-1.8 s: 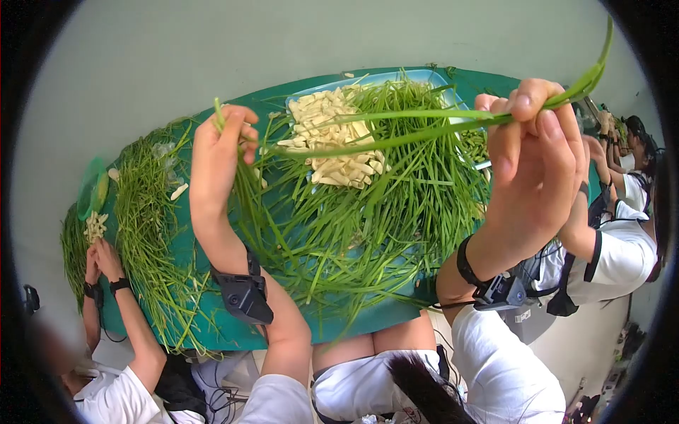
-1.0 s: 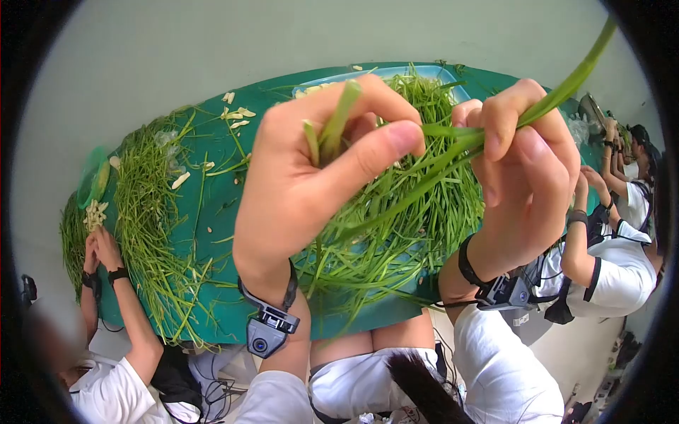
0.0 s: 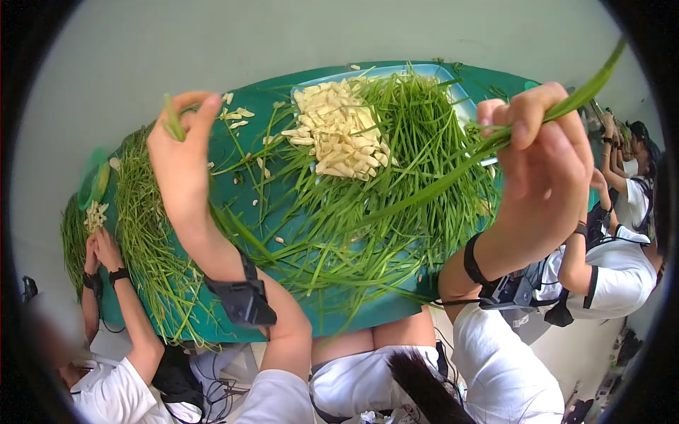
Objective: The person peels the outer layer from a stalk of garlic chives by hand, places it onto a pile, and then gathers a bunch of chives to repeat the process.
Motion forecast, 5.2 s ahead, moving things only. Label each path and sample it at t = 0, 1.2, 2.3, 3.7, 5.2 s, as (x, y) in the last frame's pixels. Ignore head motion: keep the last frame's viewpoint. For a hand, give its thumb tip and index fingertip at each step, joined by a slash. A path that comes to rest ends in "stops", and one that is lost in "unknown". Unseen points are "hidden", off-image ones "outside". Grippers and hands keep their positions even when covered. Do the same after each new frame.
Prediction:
bunch of garlic chive stalks: (178, 131) (319, 158) (169, 242) (348, 123) (402, 155)
long garlic chive leaves: (493, 142) (447, 152) (508, 111) hidden hidden
left hand: (215, 97)/(210, 100) (398, 165)/(388, 149) (80, 222)/(85, 193) (292, 52)/(361, 95) (423, 155)/(424, 150)
right hand: (556, 124)/(524, 125) (516, 132)/(472, 120) (583, 137)/(559, 89) (420, 129)/(410, 102) (453, 120)/(451, 107)

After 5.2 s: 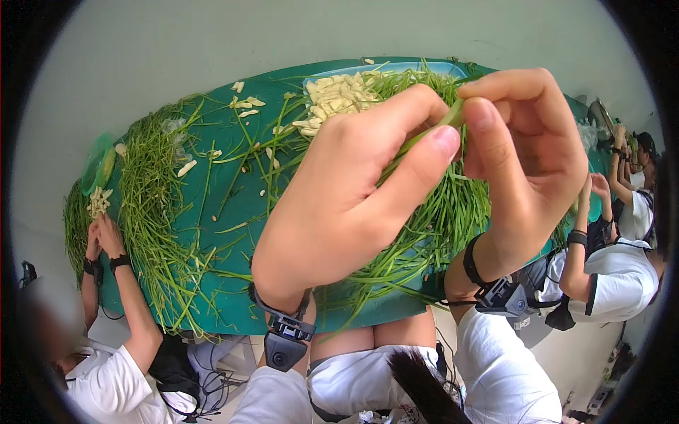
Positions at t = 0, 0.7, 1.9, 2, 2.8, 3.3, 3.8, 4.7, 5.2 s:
bunch of garlic chive stalks: (426, 134) (454, 106) (446, 110) (448, 117) (478, 122) (485, 135) (449, 133) (375, 157) (327, 110)
single pale-ended chive leaf: hidden hidden hidden hidden hidden hidden hidden (406, 126) (373, 140)
left hand: (449, 131)/(446, 132) (445, 117)/(442, 127) (419, 115)/(416, 139) (431, 124)/(424, 142) (468, 138)/(460, 114) (464, 141)/(459, 125) (443, 88)/(453, 111) (368, 47)/(389, 99) (298, 44)/(330, 84)
right hand: (476, 102)/(475, 89) (473, 108)/(495, 98) (442, 151)/(472, 115) (462, 140)/(498, 101) (497, 116)/(511, 88) (512, 111)/(483, 93) (466, 132)/(477, 87) (462, 128)/(445, 118) (501, 129)/(473, 108)

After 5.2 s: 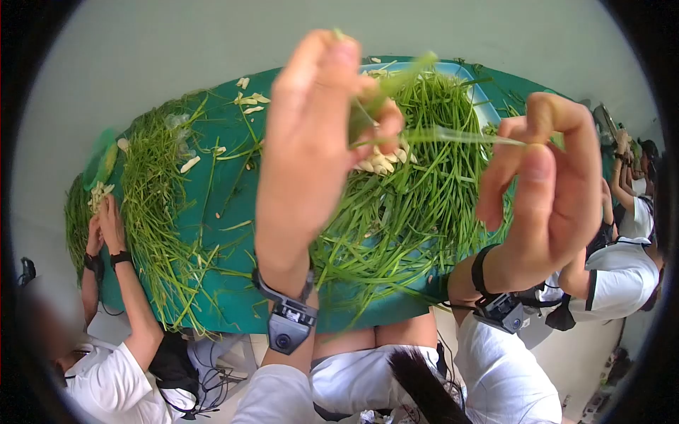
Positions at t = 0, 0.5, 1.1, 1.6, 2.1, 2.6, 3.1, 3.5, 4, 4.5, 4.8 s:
bunch of garlic chive stalks: (373, 101) (398, 119) (445, 163) (422, 143) (419, 146) (423, 132) (440, 116) (287, 117) (391, 96) (386, 116) (376, 112)
single pale-ended chive leaf: (424, 136) (484, 79) (484, 144) (485, 139) (494, 121) (478, 128) (467, 131) (417, 158) (442, 149) (429, 183) (429, 180)
left hand: (350, 28)/(375, 74) (390, 42)/(397, 101) (453, 129)/(438, 155) (458, 134)/(445, 154) (465, 137)/(454, 147) (460, 119)/(455, 134) (445, 110)/(442, 134) (307, 41)/(318, 70) (461, 136)/(452, 111) (454, 138)/(442, 130) (448, 133)/(442, 119)
right hand: (546, 136)/(515, 112) (580, 129)/(554, 97) (516, 143)/(522, 95) (510, 141)/(523, 100) (503, 124)/(522, 77) (503, 127)/(505, 104) (530, 111)/(543, 88) (527, 101)/(539, 76) (490, 113)/(501, 79) (487, 124)/(491, 101) (482, 134)/(483, 112)

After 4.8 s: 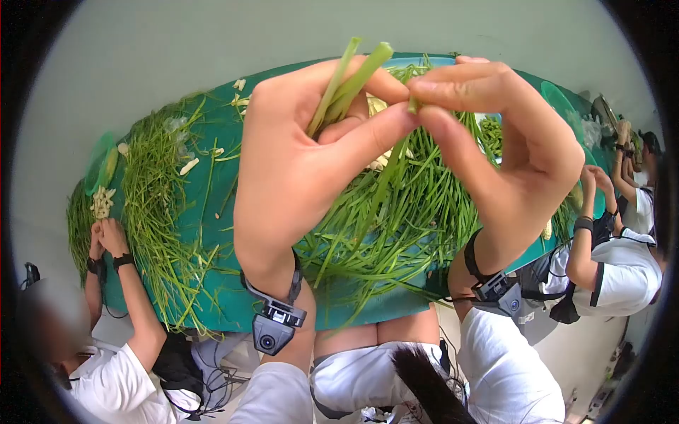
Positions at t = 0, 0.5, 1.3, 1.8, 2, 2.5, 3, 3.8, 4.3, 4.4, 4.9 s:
bunch of garlic chive stalks: (337, 104) (357, 111) (341, 88) (309, 78) (320, 73) (343, 86) (349, 95) (322, 88) (313, 83) stops
single pale-ended chive leaf: (393, 164) (426, 129) (450, 161) (412, 118) (416, 126) (344, 27) (386, 32) (423, 69) (415, 65) (414, 68) (415, 118)
left hand: (408, 117)/(403, 104) (415, 136)/(407, 108) (404, 45)/(412, 101) (388, 30)/(403, 58) (386, 30)/(404, 62) (400, 78)/(403, 82) (406, 78)/(394, 100) (403, 74)/(403, 75) (398, 72)/(394, 65) (401, 80)/(395, 64) (399, 88)/(393, 64)
right hand: (445, 115)/(439, 92) (451, 123)/(449, 94) (433, 80)/(442, 59) (430, 93)/(445, 45) (425, 95)/(437, 42) (417, 98)/(423, 73) (413, 92)/(425, 77) (419, 101)/(433, 90) (418, 90)/(426, 64) (421, 86)/(423, 65) (432, 79)/(428, 60)

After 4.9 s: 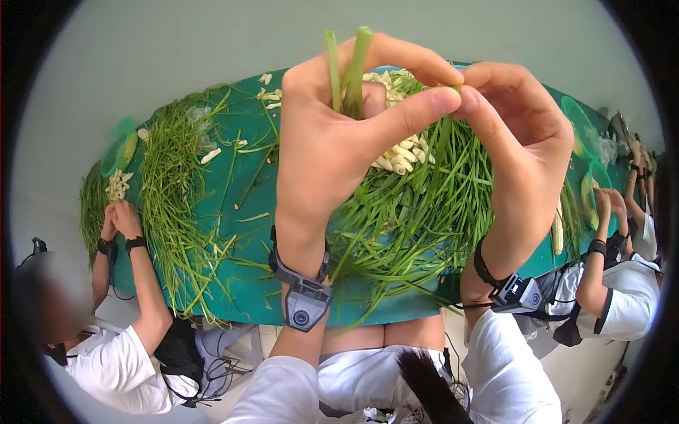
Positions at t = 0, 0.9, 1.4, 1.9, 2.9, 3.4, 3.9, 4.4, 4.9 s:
bunch of garlic chive stalks: (350, 90) (372, 103) (353, 94) (343, 88) (360, 112) (358, 167) (358, 177) stops
single pale-ended chive leaf: (446, 132) (438, 144) (437, 146) (414, 118) (404, 136) (392, 172) stops
left hand: (432, 101)/(427, 76) (452, 114)/(449, 96) (435, 76)/(435, 89) (432, 90)/(439, 55) (399, 119)/(397, 109) (391, 170)/(388, 163) (386, 175)/(383, 170) (384, 176)/(385, 169) (385, 174)/(380, 162)
right hand: (465, 96)/(461, 76) (470, 94)/(481, 72) (459, 109)/(457, 90) (460, 86)/(448, 70) (404, 124)/(404, 116) (401, 173)/(401, 163) (400, 177)/(401, 168) (400, 179)/(397, 171) (394, 181)/(393, 165)

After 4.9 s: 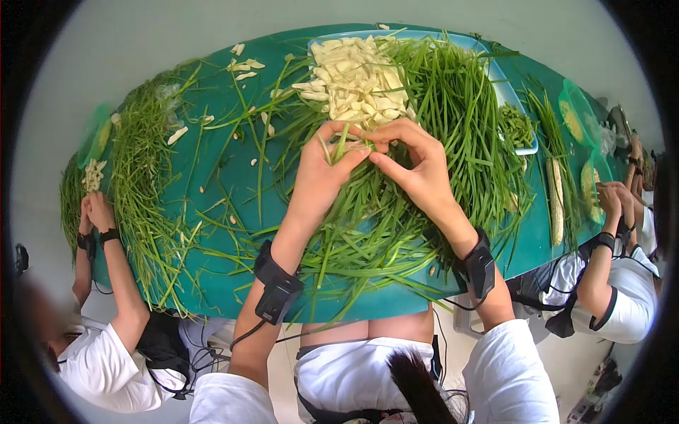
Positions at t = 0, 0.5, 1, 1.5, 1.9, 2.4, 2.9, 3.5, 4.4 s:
single pale-ended chive leaf: (367, 146) (377, 164) (372, 151) (373, 156) (366, 148) (367, 147) (370, 106) (380, 123) (378, 143)
left hand: (364, 149)/(359, 134) (368, 144)/(372, 141) (373, 155)/(368, 136) (370, 152)/(369, 148) (363, 145)/(363, 131) (363, 145)/(366, 134) (363, 150)/(367, 138) (369, 146)/(364, 137) (362, 144)/(359, 138)
right hand: (375, 157)/(373, 137) (386, 151)/(382, 144) (385, 151)/(376, 140) (382, 151)/(382, 141) (379, 154)/(372, 140) (373, 157)/(369, 131) (378, 154)/(379, 135) (375, 156)/(385, 124) (394, 148)/(391, 132)

